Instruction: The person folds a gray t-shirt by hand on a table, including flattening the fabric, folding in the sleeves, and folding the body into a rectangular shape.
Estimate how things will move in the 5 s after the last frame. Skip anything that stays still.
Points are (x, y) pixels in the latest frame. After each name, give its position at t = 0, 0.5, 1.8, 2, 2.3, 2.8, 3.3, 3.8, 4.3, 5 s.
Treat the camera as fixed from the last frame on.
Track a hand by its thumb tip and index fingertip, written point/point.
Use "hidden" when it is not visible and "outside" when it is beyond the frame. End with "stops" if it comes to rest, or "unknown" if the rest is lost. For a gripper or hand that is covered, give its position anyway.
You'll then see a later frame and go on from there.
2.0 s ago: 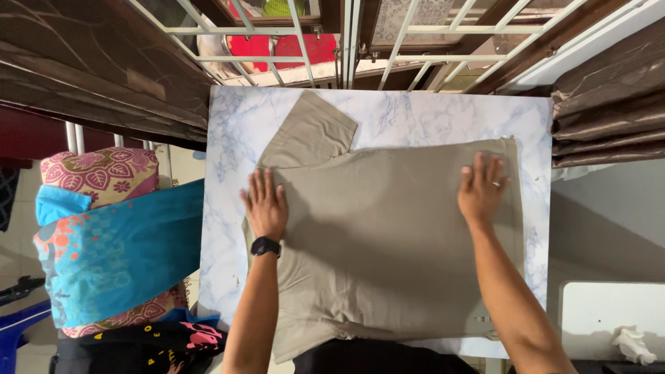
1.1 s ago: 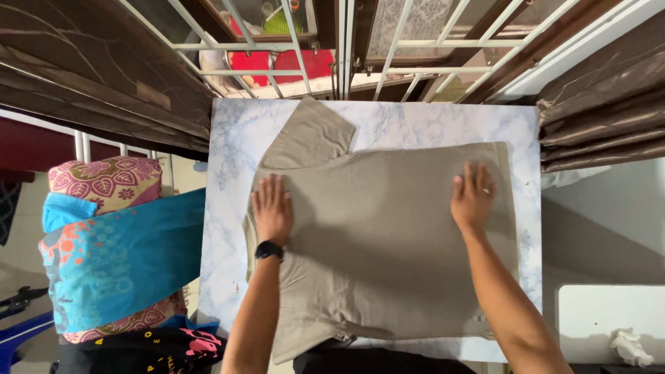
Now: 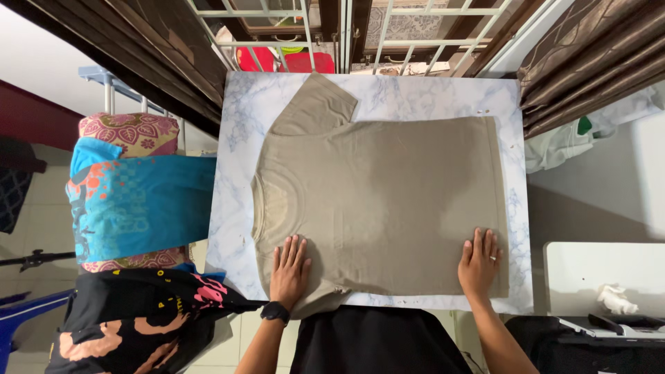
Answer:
gray t-shirt: (374, 206) (375, 236) (379, 225) (377, 235) (377, 249) (378, 256) stops
left hand: (308, 260)/(303, 239) (301, 287)/(296, 267) (299, 134)/(294, 124) (285, 169)/(283, 162) (282, 248)/(289, 234) (276, 281)/(284, 268) (289, 261)/(282, 246) (300, 297)/(306, 291) (284, 247)/(274, 249) (281, 254)/(275, 257)
right hand: (467, 243)/(478, 229) (473, 277)/(483, 264) (467, 163)/(469, 158) (483, 188)/(485, 180) (482, 228)/(481, 220) (485, 245)/(484, 235) (494, 241)/(504, 235) (494, 239)/(508, 234) (495, 235)/(515, 231) (501, 238)/(526, 234)

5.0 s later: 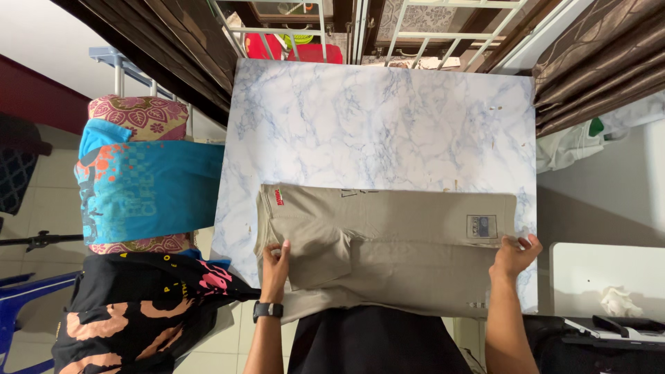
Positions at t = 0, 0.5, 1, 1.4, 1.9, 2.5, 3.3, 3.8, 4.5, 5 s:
left hand: (285, 243)/(278, 246) (300, 268)/(273, 248) (284, 229)/(272, 216) (319, 199)/(310, 179) (282, 188)/(273, 172) (309, 202)/(298, 184) stops
right hand: (505, 236)/(531, 231) (502, 238)/(531, 234) (481, 221)/(497, 212) (393, 218)/(399, 198) (397, 221)/(403, 201) (318, 226)/(315, 204) (451, 200)/(462, 183) (354, 221)/(352, 202) (388, 209)/(399, 191) (415, 211)/(424, 188)

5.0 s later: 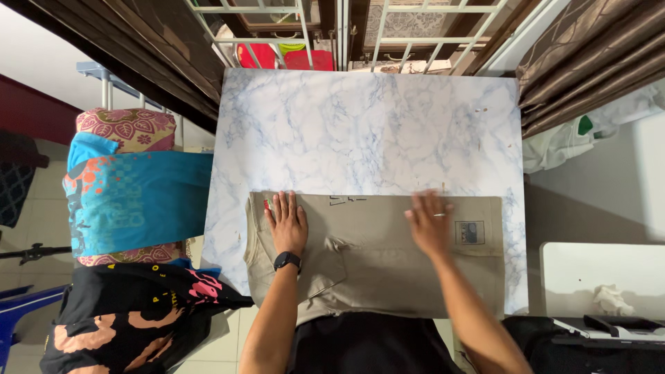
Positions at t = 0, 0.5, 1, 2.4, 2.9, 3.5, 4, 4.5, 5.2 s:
gray t-shirt: (372, 255) (372, 254) (373, 255) (373, 256) (372, 253) (372, 252) (374, 244) (376, 210) (379, 215)
left hand: (300, 209)/(290, 192) (300, 208)/(291, 191) (301, 209)/(292, 192) (313, 222)/(303, 204) (324, 231)/(314, 210) (322, 227)/(312, 207) (325, 215)/(316, 195) (328, 183)/(319, 162) (304, 233)/(288, 231)
right hand: (408, 216)/(416, 193) (427, 207)/(443, 192) (426, 218)/(432, 198) (443, 211)/(459, 200) (360, 233)/(363, 213) (411, 226)/(424, 209) (415, 226)/(424, 206) (417, 191)/(427, 173) (345, 219)/(353, 208)

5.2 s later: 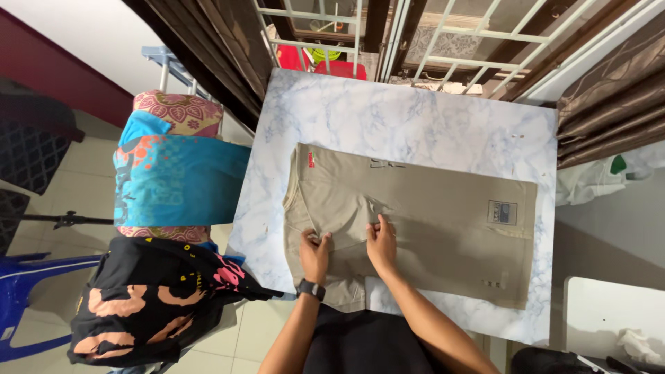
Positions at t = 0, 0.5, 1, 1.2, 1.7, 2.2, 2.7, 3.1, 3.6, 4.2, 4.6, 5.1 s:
left hand: (327, 234)/(311, 230) (322, 239)/(308, 231) (306, 205)/(317, 203) (309, 187)/(318, 187) (330, 205)/(329, 185) (358, 202)/(356, 182) (332, 184)/(324, 165) (350, 192)/(348, 172) (325, 192)/(316, 172) stops
right hand: (368, 226)/(377, 216) (367, 227)/(377, 220) (381, 197)/(371, 198) (379, 186)/(373, 188) (354, 204)/(360, 186) (360, 206)/(363, 185) (359, 202)/(363, 185) (359, 202)/(364, 186) (360, 201)/(365, 184) (349, 187)/(357, 166) (324, 186)/(324, 166) (367, 175)/(382, 161)

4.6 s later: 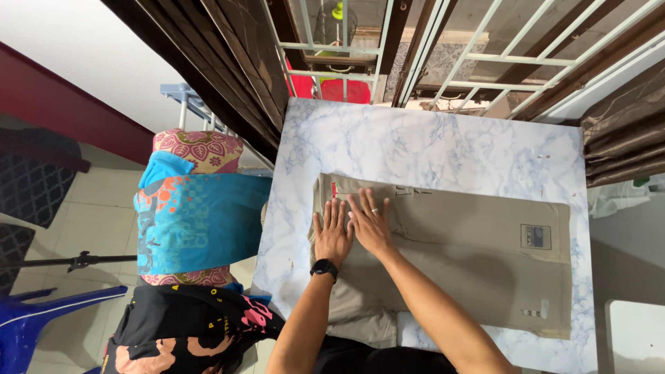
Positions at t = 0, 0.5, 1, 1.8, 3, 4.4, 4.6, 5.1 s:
left hand: (351, 222)/(342, 201) (350, 222)/(341, 201) (350, 221)/(340, 200) (350, 192)/(344, 172) (365, 218)/(360, 196) (397, 230)/(393, 210) stops
right hand: (350, 215)/(350, 195) (395, 201)/(408, 186) (387, 207)/(394, 188) (397, 218)/(403, 200) (382, 231)/(385, 209) (407, 228)/(407, 209) (446, 221)/(449, 201) (535, 227)/(545, 209)

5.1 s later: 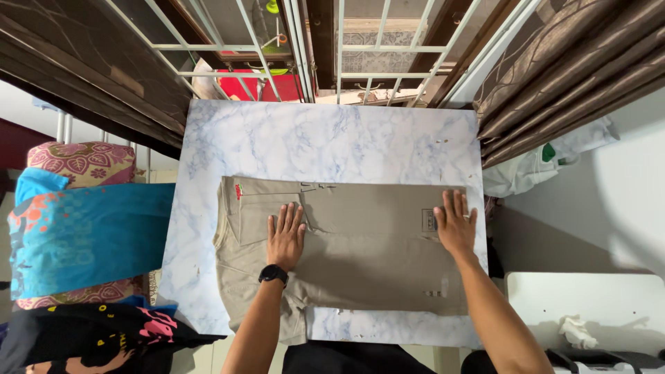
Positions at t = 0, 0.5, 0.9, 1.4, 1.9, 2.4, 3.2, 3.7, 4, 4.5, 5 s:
gray t-shirt: (341, 247) (340, 246) (343, 248) (346, 247) (343, 250) (345, 258) (345, 248) (343, 225) stops
left hand: (303, 227)/(299, 207) (301, 238)/(293, 216) (261, 309)/(241, 294) (264, 320)/(258, 324) (248, 323)/(246, 325) (278, 277)/(263, 257) (301, 261)/(293, 238) (311, 241)/(304, 220) (303, 252)/(299, 232) (296, 253)/(290, 231) (270, 250)/(262, 230)
right hand: (437, 211)/(446, 191) (453, 269)/(470, 255) (452, 291)/(478, 284) (457, 290)/(472, 281) (451, 287)/(465, 278) (371, 272)/(379, 255) (410, 263)/(424, 239) (368, 238)/(378, 223) (334, 260)/(337, 238) (406, 240)/(424, 226) (413, 244)/(425, 225)

